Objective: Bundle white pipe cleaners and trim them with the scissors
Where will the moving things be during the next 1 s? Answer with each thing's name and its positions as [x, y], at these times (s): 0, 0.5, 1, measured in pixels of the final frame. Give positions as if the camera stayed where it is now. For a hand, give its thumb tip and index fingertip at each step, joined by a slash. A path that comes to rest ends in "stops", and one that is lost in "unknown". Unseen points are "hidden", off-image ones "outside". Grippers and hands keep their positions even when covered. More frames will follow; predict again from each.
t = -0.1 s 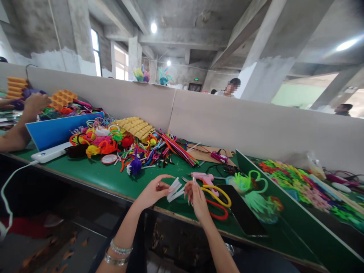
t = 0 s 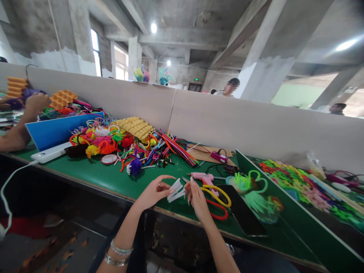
left hand: [174, 192]/[174, 178] [175, 191]/[175, 179] [177, 198]/[177, 191]
right hand: [191, 182]/[185, 189] [184, 186]/[182, 191] [183, 187]/[184, 187]

